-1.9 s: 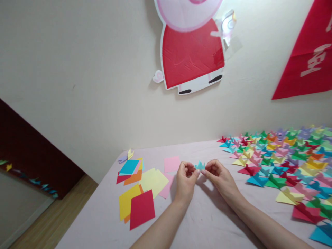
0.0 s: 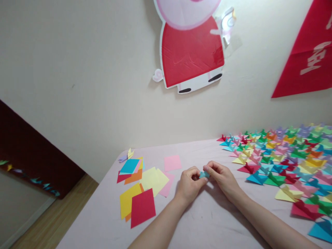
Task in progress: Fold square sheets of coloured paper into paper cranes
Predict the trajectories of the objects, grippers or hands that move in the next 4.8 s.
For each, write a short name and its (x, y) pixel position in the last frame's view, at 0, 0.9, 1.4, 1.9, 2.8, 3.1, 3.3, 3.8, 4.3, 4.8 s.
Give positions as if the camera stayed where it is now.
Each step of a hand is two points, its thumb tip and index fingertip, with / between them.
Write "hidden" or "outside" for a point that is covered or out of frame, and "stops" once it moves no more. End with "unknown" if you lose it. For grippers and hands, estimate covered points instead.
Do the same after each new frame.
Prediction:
light blue paper crane: (203, 174) (201, 171) (201, 173) (201, 173) (200, 164) (201, 163) (200, 165) (204, 170) (205, 170) (200, 164)
left hand: (207, 179)/(202, 183) (206, 176)/(200, 180) (206, 176)/(200, 181) (207, 178)/(203, 183) (199, 168)/(196, 172) (200, 167)/(197, 171) (201, 168)/(198, 172) (204, 170)/(201, 174) (204, 172)/(201, 175) (200, 168)/(197, 172)
right hand: (203, 166)/(208, 175) (204, 166)/(210, 177) (202, 167)/(205, 173) (202, 167)/(206, 174) (201, 167)/(206, 173) (202, 167)/(206, 173) (203, 165)/(204, 167) (205, 164)/(208, 169) (206, 164)/(208, 168) (201, 167)/(205, 171)

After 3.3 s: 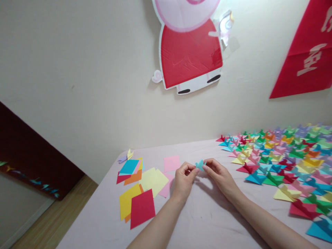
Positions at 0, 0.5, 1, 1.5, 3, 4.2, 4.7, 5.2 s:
light blue paper crane: (200, 165) (203, 170) (205, 170) (200, 165) (199, 168) (200, 177) stops
left hand: (200, 168)/(197, 173) (203, 171)/(200, 175) (204, 172)/(201, 175) (199, 168)/(196, 172) (199, 172)/(198, 167) (196, 176)/(198, 177) stops
right hand: (203, 165)/(203, 167) (205, 164)/(207, 169) (205, 165)/(208, 169) (201, 168)/(204, 172) (202, 168)/(200, 168) (201, 175)/(203, 180) (203, 170)/(204, 175) (201, 172)/(204, 178)

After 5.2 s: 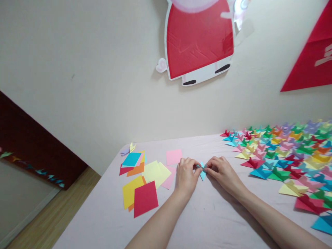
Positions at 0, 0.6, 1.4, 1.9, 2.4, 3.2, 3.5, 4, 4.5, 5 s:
light blue paper crane: (203, 172) (202, 170) (203, 170) (204, 169) (207, 173) (208, 173) (200, 163) (201, 159) stops
left hand: (200, 169)/(201, 168) (196, 166)/(199, 169) (199, 169)/(200, 170) (201, 168)/(204, 168) (205, 170)/(208, 170) (206, 170)/(208, 171) (199, 161)/(199, 161) (203, 162)/(200, 162) stops
right hand: (204, 166)/(207, 172) (205, 166)/(207, 171) (205, 168)/(207, 172) (208, 162)/(206, 165) (208, 163)/(209, 167) (208, 163)/(209, 167) (209, 163)/(205, 161) (203, 164)/(206, 170) (203, 168)/(203, 170) (202, 169)/(202, 173)

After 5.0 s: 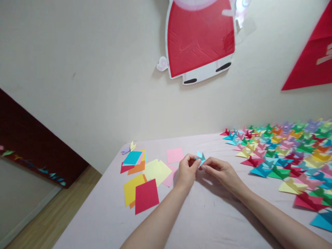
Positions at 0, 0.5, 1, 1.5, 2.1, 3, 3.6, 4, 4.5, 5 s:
light blue paper crane: (201, 158) (199, 157) (201, 160) (207, 165) (204, 164) (198, 161) (200, 162) (202, 162) (204, 163) (205, 165)
left hand: (202, 160)/(199, 160) (200, 158)/(198, 159) (202, 159)/(200, 159) (207, 163)/(207, 164) (206, 161)/(204, 163) (200, 157)/(199, 158) (202, 159)/(200, 160) (203, 160)/(201, 160) stops
right hand: (202, 167)/(202, 171) (200, 166)/(199, 166) (210, 154)/(208, 158) (206, 159)/(206, 160) (210, 156)/(206, 152) (206, 163)/(195, 156) (212, 159)/(202, 156) (208, 160)/(206, 160) (207, 160)/(208, 163) (206, 160)/(210, 167)

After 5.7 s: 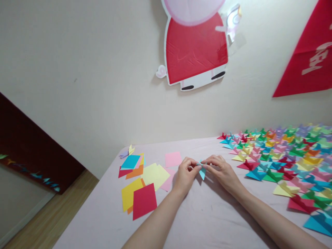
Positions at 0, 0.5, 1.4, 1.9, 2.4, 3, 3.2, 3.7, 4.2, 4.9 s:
light blue paper crane: (202, 170) (202, 171) (200, 171) (203, 170) (202, 166) (201, 171) (202, 172) (205, 177) (204, 174) (201, 172)
left hand: (202, 165)/(200, 168) (201, 163)/(201, 168) (193, 172)/(198, 166) (199, 174)/(204, 172) (203, 175)/(203, 173) (198, 170)/(200, 167) (198, 171)/(201, 170) (202, 174)/(205, 174) (199, 171)/(200, 171) (197, 169)/(200, 169)
right hand: (203, 164)/(204, 169) (204, 163)/(204, 169) (203, 170)/(203, 172) (204, 165)/(204, 170) (205, 165)/(205, 169) (203, 169)/(203, 174) (205, 164)/(204, 168) (206, 169)/(207, 172) (206, 165)/(206, 170) (204, 170)/(204, 173)

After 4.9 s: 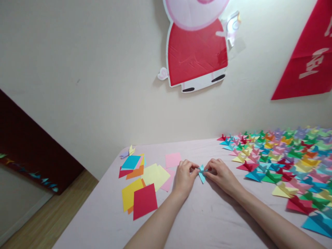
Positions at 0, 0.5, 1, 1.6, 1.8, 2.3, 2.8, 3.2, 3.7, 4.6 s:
light blue paper crane: (201, 173) (202, 173) (201, 172) (202, 173) (201, 173) (202, 173) (203, 173) (202, 174) (263, 186) (262, 188)
right hand: (204, 171)/(204, 174) (204, 171)/(206, 176) (205, 169)/(205, 171) (204, 170)/(203, 172) (204, 171)/(204, 174) (204, 170)/(204, 174) (204, 171)/(205, 176) (203, 171)/(203, 175) (263, 180)/(272, 189) (264, 176)/(271, 181)

